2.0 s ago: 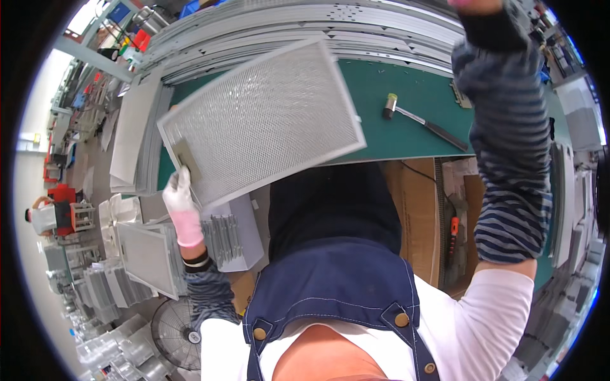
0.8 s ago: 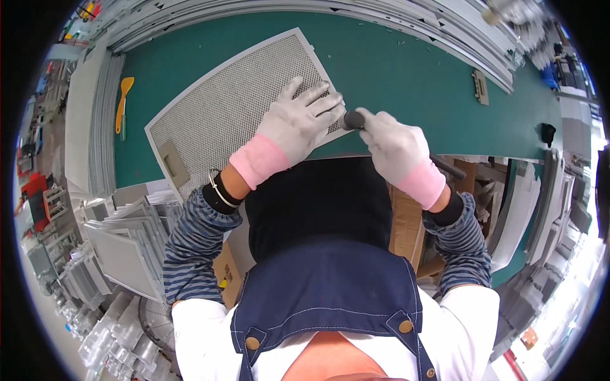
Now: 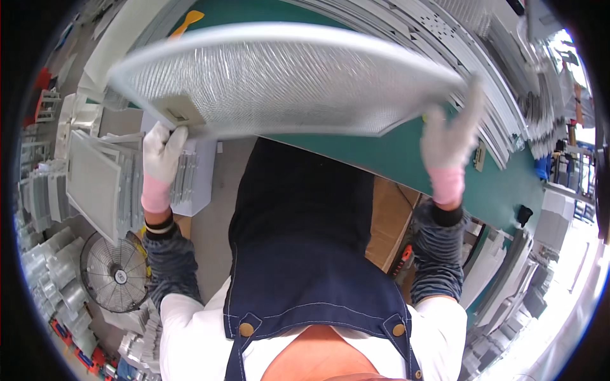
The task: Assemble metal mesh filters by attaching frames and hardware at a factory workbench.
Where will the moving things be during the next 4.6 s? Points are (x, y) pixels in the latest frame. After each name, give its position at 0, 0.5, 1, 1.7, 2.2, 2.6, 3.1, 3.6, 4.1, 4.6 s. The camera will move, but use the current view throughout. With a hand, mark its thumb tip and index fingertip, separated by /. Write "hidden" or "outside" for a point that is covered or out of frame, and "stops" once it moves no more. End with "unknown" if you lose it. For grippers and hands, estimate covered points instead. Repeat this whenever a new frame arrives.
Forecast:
framed metal mesh filter: (281, 84) (297, 87) (373, 83) (315, 119) (315, 119) (315, 119) (324, 107) (127, 19) (91, 175) (83, 187)
small mallet with black handle: (426, 168) (442, 172) (442, 172) (439, 146) (362, 90) (436, 161) (458, 166) stops
left hand: (186, 127)/(190, 120) (194, 85)/(193, 83) (228, 81)/(228, 44) (228, 61)/(230, 46) (250, 60)/(263, 43) (246, 65)/(254, 48) (242, 55)/(248, 43) (82, 134)/(89, 123) (92, 212)/(96, 218) outside
right hand: (428, 105)/(460, 79) (452, 145)/(447, 123) (475, 167)/(472, 155) (437, 135)/(447, 128) (334, 84)/(322, 75) (414, 152)/(408, 138) (336, 180)/(334, 151) (334, 124)/(335, 64) (412, 113)/(409, 94) (462, 9)/outside

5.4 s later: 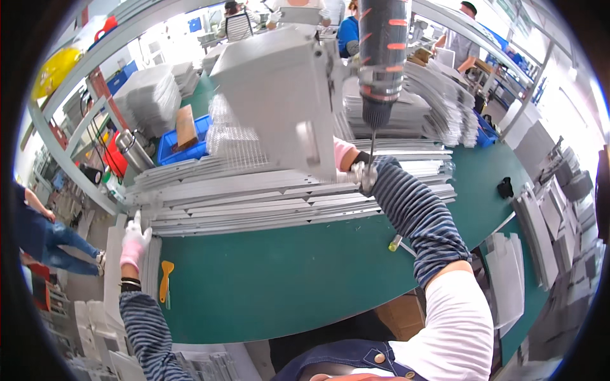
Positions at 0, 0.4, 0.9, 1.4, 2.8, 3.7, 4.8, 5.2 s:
notched metal mesh sheet: (129, 267) (129, 255) hidden (279, 291) (304, 285) (307, 287) (270, 281) (322, 329)
notched metal mesh sheet: (243, 129) (325, 60) (491, 118) (540, 228) hidden hidden hidden hidden
notched metal mesh sheet: (505, 278) (505, 278) (505, 278) (505, 278) (505, 278) (466, 262) hidden hidden
left hand: (151, 231)/(140, 211) (151, 219)/(143, 205) unknown
right hand: (305, 150)/(301, 145) (318, 89)/(312, 75) (500, 124)/(501, 111) (593, 228)/(595, 208) (486, 252)/(488, 239) (520, 259)/(520, 243) (312, 305)/(310, 281) (364, 363)/(356, 353)

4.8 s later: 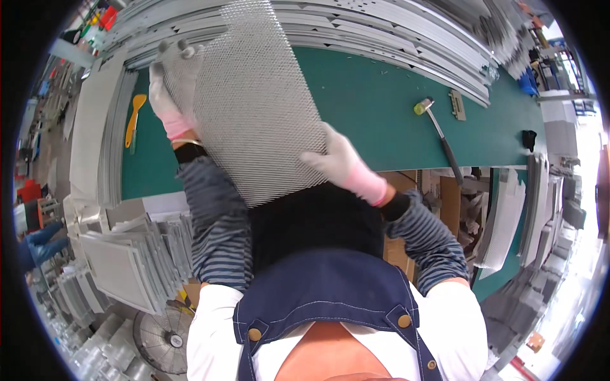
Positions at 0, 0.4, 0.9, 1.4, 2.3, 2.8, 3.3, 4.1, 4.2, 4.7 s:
notched metal mesh sheet: (255, 114) (306, 193) (325, 202) (317, 186) (315, 187) (316, 183) (313, 187) (318, 188) (318, 189) (316, 182)
gray-beige plastic latch: (457, 105) (457, 105) (457, 105) (455, 110) (322, 85) (317, 99) (320, 105) (310, 121) (311, 123) (314, 115)
left hand: (163, 60)/(175, 42) (233, 115)/(248, 93) (215, 141)/(219, 110) (319, 135)/(314, 129) (317, 137)/(343, 108) (320, 138)/(343, 118) (297, 117)/(293, 114) (294, 117)/(299, 109) (295, 126)/(302, 115) (297, 109)/(300, 103)
right hand: (304, 150)/(308, 117) (348, 245)/(341, 230) (352, 143)/(348, 123) (451, 117)/(462, 115) (332, 88)/(322, 77) (330, 99)/(316, 90) (335, 107)/(323, 93) (325, 140)/(312, 123) (322, 147)/(319, 131) (328, 143)/(327, 131)

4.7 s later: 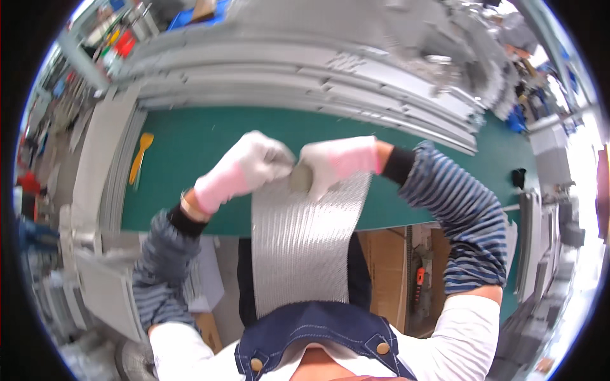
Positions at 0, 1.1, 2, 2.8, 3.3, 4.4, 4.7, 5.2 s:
notched metal mesh sheet: (303, 240) (303, 241) (295, 240) (302, 234) (292, 246) (289, 265) (291, 267) (329, 281)
gray-beige plastic latch: (302, 177) (299, 172) (282, 176) (304, 171) (269, 221) (277, 275) (276, 271) (409, 347)
long aluminum frame strip: hidden hidden hidden hidden hidden (240, 185) (251, 188) (287, 200)
left hand: (287, 172)/(290, 166) (289, 205)/(307, 191) (283, 175)/(285, 169) (249, 151)/(255, 149) (262, 184)/(266, 171) (244, 208)/(258, 185) (234, 206)/(245, 184) (252, 211)/(259, 179)
right hand: (314, 203)/(315, 192) (316, 201)/(308, 158) (303, 191)/(296, 185) (341, 177)/(332, 163) (380, 108)/(385, 97) (350, 199)/(336, 186) (384, 199)/(376, 187) (346, 245)/(320, 186)

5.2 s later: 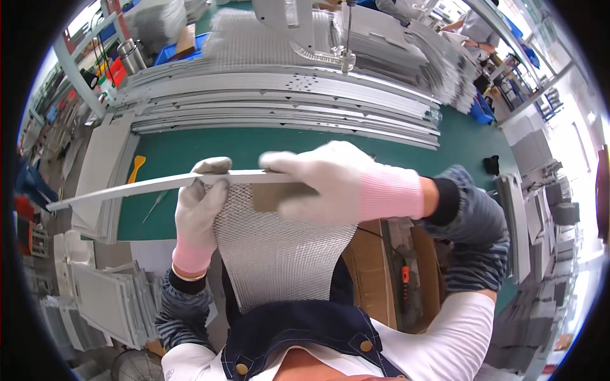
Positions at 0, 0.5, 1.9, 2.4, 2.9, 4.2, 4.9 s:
notched metal mesh sheet: (284, 243) (309, 234) (91, 94) (270, 250) (276, 267) (272, 266) (226, 129)
gray-beige plastic latch: (278, 197) (343, 184) hidden (190, 252) hidden hidden (121, 98)
long aluminum frame strip: (246, 176) (298, 148) (106, 6) (258, 203) (308, 219) (318, 228) (280, 74)
left hand: (220, 183)/(228, 165) (277, 163)/(272, 156) (68, 164)/(88, 132) (225, 298)/(229, 285) (298, 231)/(289, 223) (321, 241)/(295, 227) (184, 191)/(189, 187)
right hand: (293, 208)/(270, 166) (341, 174)/(326, 150) (154, 85)/(171, 85) (330, 229)/(325, 227) (318, 234)/(311, 228) (332, 241)/(322, 228) (352, 156)/(354, 155)

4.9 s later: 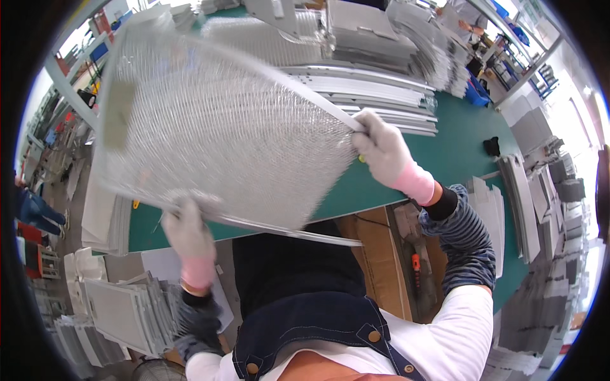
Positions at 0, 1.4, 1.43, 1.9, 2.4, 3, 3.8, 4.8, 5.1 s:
notched metal mesh sheet: (224, 133) (290, 266) (291, 265) (293, 249) (230, 98) (272, 208) (265, 233) (252, 232) (255, 233)
gray-beige plastic latch: (118, 114) (364, 248) (364, 250) (339, 223) (301, 183) (291, 286) (274, 300) hidden hidden
long aluminum frame strip: (272, 74) (243, 237) (241, 236) (256, 216) (181, 166) (210, 226) (210, 244) (208, 255) (214, 267)
left hand: (189, 197)/(193, 193) (222, 251)/(229, 236) (221, 249)/(230, 230) (216, 231)/(220, 217) (115, 137)/(123, 115) (202, 176)/(204, 177) (242, 187)/(274, 138) (169, 166)/(191, 159) (196, 190)/(199, 191)
right hand: (350, 148)/(353, 146) (262, 248)/(273, 236) (264, 247)/(274, 235) (300, 244)/(280, 212) (334, 168)/(329, 151) (298, 137)/(294, 134) (312, 159)/(304, 152) (309, 160)/(302, 158) (309, 160)/(303, 160)

